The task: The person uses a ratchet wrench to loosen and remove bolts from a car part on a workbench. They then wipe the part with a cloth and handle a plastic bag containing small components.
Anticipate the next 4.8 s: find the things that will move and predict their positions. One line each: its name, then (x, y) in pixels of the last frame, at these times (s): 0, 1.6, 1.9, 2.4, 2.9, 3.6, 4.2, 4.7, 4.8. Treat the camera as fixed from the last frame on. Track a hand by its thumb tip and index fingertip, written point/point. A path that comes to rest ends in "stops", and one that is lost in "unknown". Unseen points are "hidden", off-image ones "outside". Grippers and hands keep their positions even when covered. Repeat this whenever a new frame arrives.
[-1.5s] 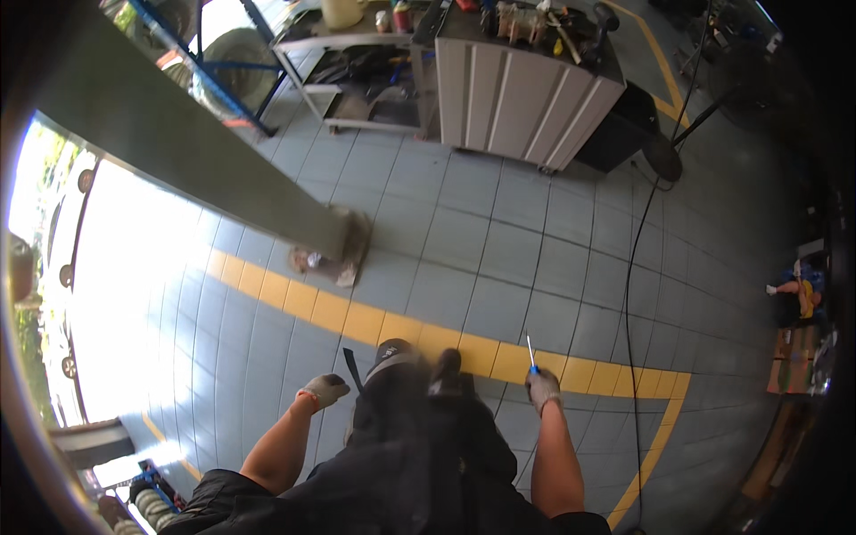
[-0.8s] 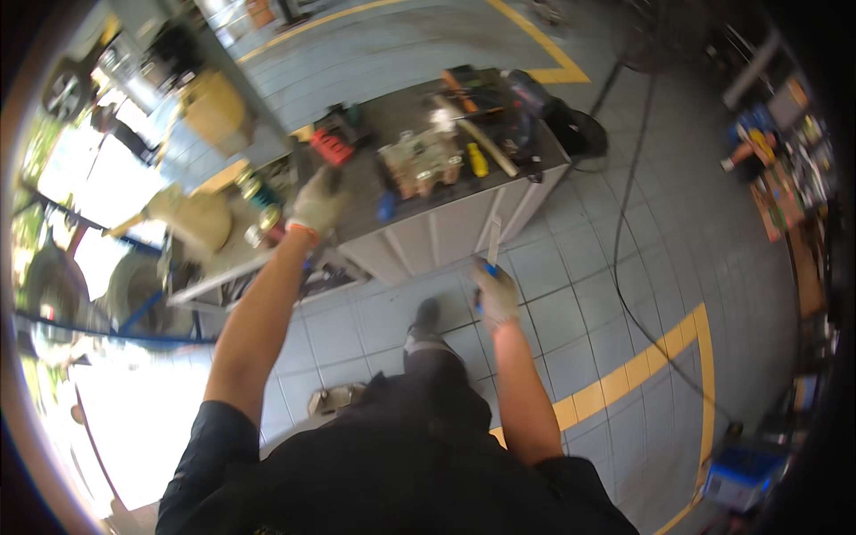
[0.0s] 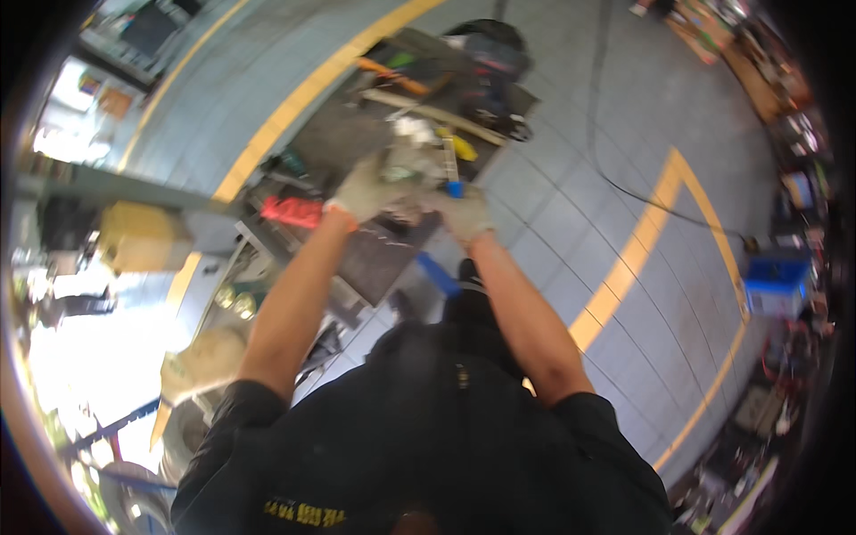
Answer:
metal car AC compressor with black pulley: (409, 174) (371, 205) (372, 207) (370, 214) (368, 207) (381, 220) (399, 200) (389, 216) (395, 215)
blue-handled forked pry tool: (453, 183) (444, 126) (468, 169) (443, 214) (427, 227) (429, 190) (452, 203) (463, 304) (459, 311)
blue-handled forked pry tool: (424, 261) (424, 261) (424, 261) (424, 261) (424, 261) (400, 134) (387, 98) (378, 122) (377, 115)
left hand: (403, 189)/(379, 151) (324, 180)/(297, 154) (336, 197)/(328, 187) (326, 196)/(320, 199) (323, 220)/(320, 201) (320, 231)/(318, 247) (407, 168)/(425, 138) (388, 182)/(396, 180) (395, 179)/(407, 176)
right hand: (412, 196)/(414, 185) (437, 100)/(431, 134) (461, 166)/(455, 174) (427, 231)/(426, 226) (396, 253)/(401, 219) (424, 233)/(409, 207) (440, 228)/(431, 197) (466, 308)/(464, 293) (455, 317)/(457, 298)

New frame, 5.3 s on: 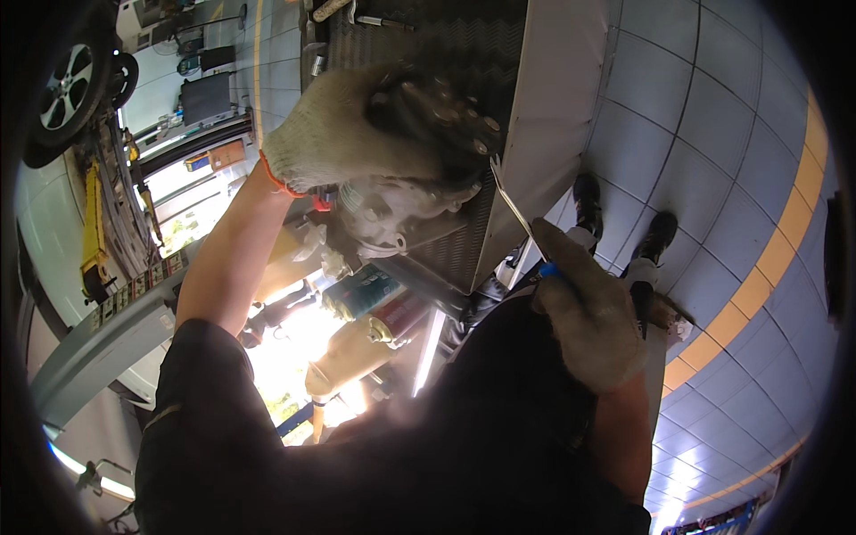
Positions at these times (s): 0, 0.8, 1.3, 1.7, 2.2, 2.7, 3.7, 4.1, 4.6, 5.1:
metal car AC compressor with black pulley: (408, 167) (409, 169) (412, 166) (411, 167) (411, 162) (405, 160) (389, 179) (425, 149) (441, 143) (445, 143)
blue-handled forked pry tool: (547, 267) (569, 265) (587, 250) (603, 238) (605, 219) (580, 237) (565, 331) (583, 319) (554, 312) (565, 317)
blue-handled forked pry tool: hidden hidden hidden hidden hidden hidden (523, 305) (553, 291) (524, 284) (522, 289)
left hand: (431, 166)/(423, 86) (421, 169)/(420, 99) (413, 177)/(427, 76) (410, 175)/(425, 71) (414, 175)/(437, 71) (419, 158)/(435, 75) (533, 239)/(546, 237) (473, 163)/(387, 84) (476, 156)/(409, 68) (473, 156)/(404, 74)
right hand: (551, 287)/(544, 227) (578, 281)/(564, 221) (609, 266)/(579, 221) (619, 248)/(583, 208) (619, 237)/(583, 211) (592, 251)/(571, 219) (511, 345)/(544, 297) (541, 336)/(561, 255) (515, 327)/(530, 259) (515, 340)/(538, 256)

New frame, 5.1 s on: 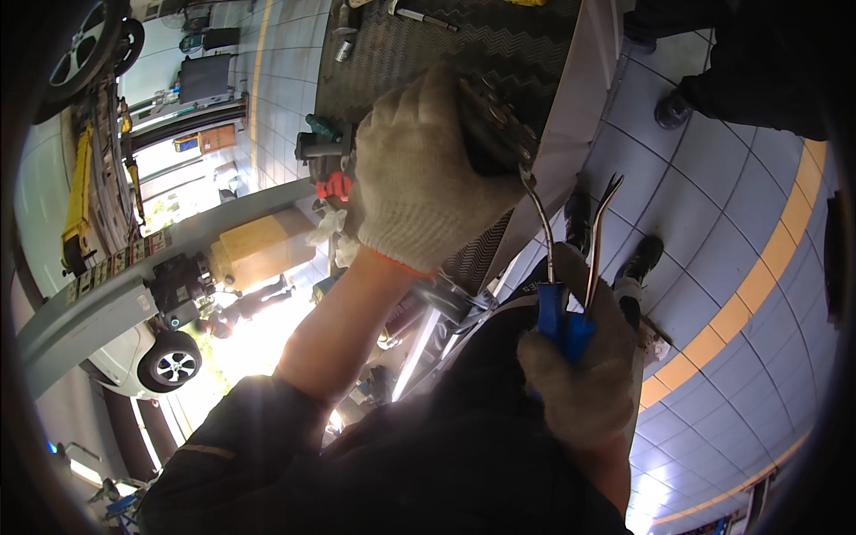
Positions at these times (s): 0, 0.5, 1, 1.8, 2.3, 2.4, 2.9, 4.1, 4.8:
metal car AC compressor with black pulley: (479, 144) (478, 140) (435, 157) (435, 157) (476, 142) (477, 143) (478, 142) (479, 141) (447, 138)
blue-handled forked pry tool: (582, 321) (605, 315) (615, 284) (504, 51) stops
blue-handled forked pry tool: (551, 290) (568, 293) (585, 279) (587, 282) (549, 300) (546, 300) (547, 297) (548, 285) (544, 268)
left hand: (503, 161)/(453, 71) (516, 155)/(452, 72) (554, 259)/(574, 214) (556, 246)/(572, 211) (495, 170)/(457, 79) (495, 164)/(459, 76) (499, 155)/(456, 71) (509, 155)/(466, 82) (521, 222)/(541, 199)
right hand: (534, 341)/(557, 263) (555, 348)/(567, 270) (580, 342)/(582, 224) (578, 332)/(594, 235) (541, 322)/(559, 253) (537, 323)/(552, 255) (542, 318)/(553, 248) (539, 296)/(553, 235) (537, 285)/(537, 233)

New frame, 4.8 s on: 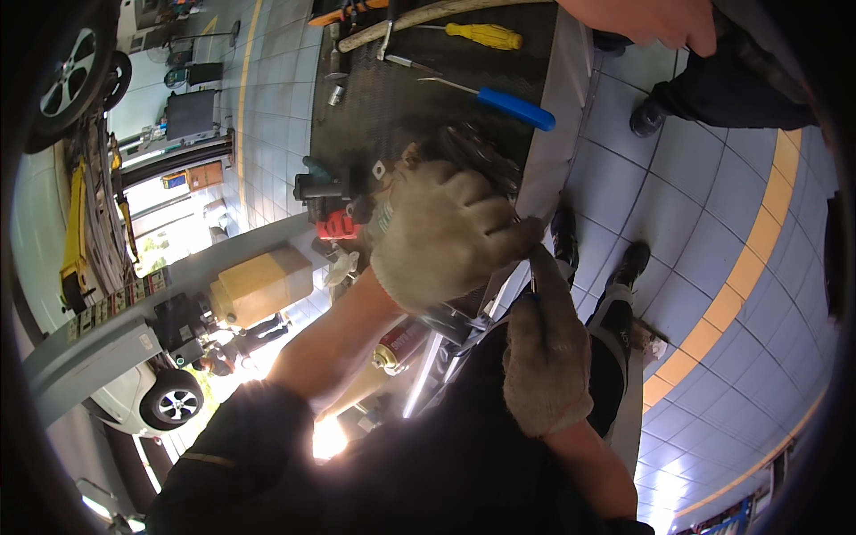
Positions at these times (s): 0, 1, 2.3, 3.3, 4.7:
blue-handled forked pry tool: (487, 95) (505, 313) (510, 310) (350, 194) (477, 9)
blue-handled forked pry tool: (535, 288) (619, 242) (607, 240) (601, 248) (594, 240)
left hand: (512, 249)/(528, 228) (501, 251)/(513, 229) (500, 247)/(512, 233) (344, 170)/(354, 145) (450, 52)/(451, 74)
right hand: (531, 302)/(527, 258) (601, 255)/(585, 221) (603, 253)/(575, 242) (604, 245)/(604, 221) outside/(404, 13)

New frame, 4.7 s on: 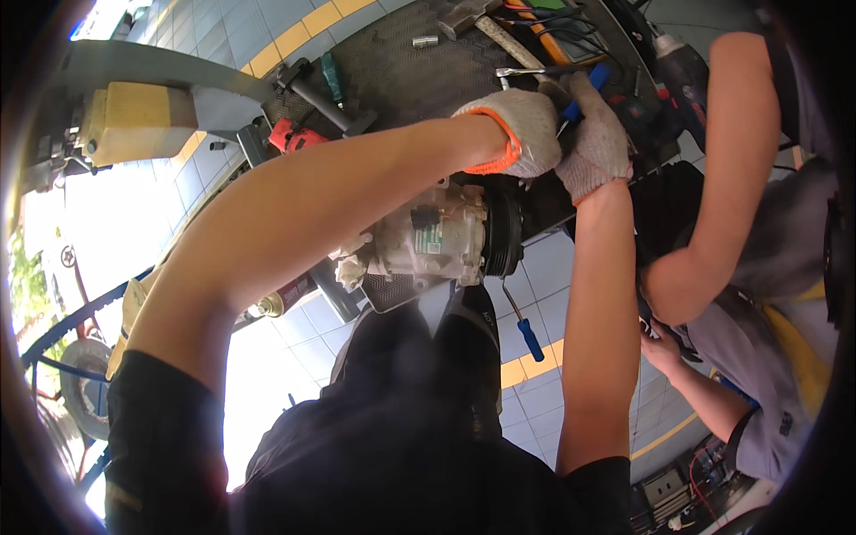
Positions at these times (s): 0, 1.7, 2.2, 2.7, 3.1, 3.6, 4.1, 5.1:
metal car AC compressor with black pulley: (441, 234) (427, 232) (427, 238) (426, 236) (405, 231) (399, 215) (387, 210) (392, 219)
blue-handled forked pry tool: (572, 110) (551, 118) (534, 117) (526, 122) (534, 123) (589, 408) (531, 358) (512, 354)
left hand: (558, 151)/(529, 146) (507, 264)/(506, 245) (509, 270)/(510, 256) (508, 268)/(513, 250) (502, 254)/(503, 217) (496, 270)/(528, 206) (495, 264)/(518, 197) (508, 259)/(519, 205)
right hand: (577, 75)/(556, 74) (565, 60)/(538, 72) (523, 58)/(501, 78) (515, 55)/(493, 72) (573, 64)/(540, 84) (575, 417)/(612, 372) (536, 402)/(533, 381) (500, 373)/(529, 336)

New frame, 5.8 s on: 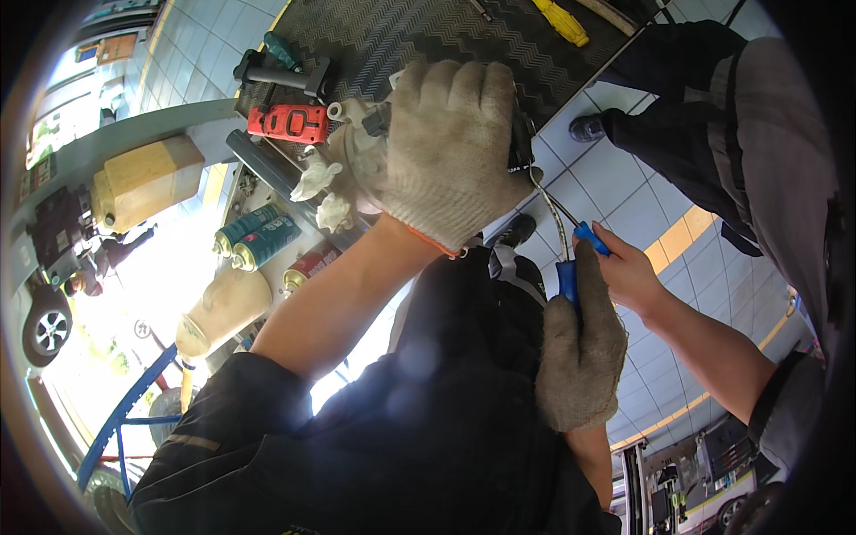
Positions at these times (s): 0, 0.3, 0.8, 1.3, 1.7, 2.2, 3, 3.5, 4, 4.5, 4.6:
metal car AC compressor with black pulley: (374, 150) (374, 151) (376, 151) (377, 152) (377, 152) (379, 153) (381, 152) (381, 154) (399, 155) stops
blue-handled forked pry tool: (567, 267) (571, 267) (566, 267) (552, 275) (565, 274) (576, 265) (544, 273) (563, 269) (583, 277) (599, 235) (599, 240)
left hand: (526, 162)/(511, 72) (525, 161)/(512, 73) (523, 162)/(511, 74) (526, 166)/(512, 74) (524, 165)/(513, 75) (523, 163)/(514, 75) (526, 160)/(513, 74) (527, 172)/(511, 76) (540, 172)/(512, 76) stops
right hand: (561, 301)/(584, 246) (570, 296)/(586, 247) (558, 290)/(568, 235) (553, 308)/(542, 258) (560, 311)/(563, 306) (581, 304)/(568, 275) (527, 333)/(525, 302) (565, 312)/(567, 256) (581, 321)/(601, 245) (602, 255)/(606, 206) (604, 258)/(606, 210)

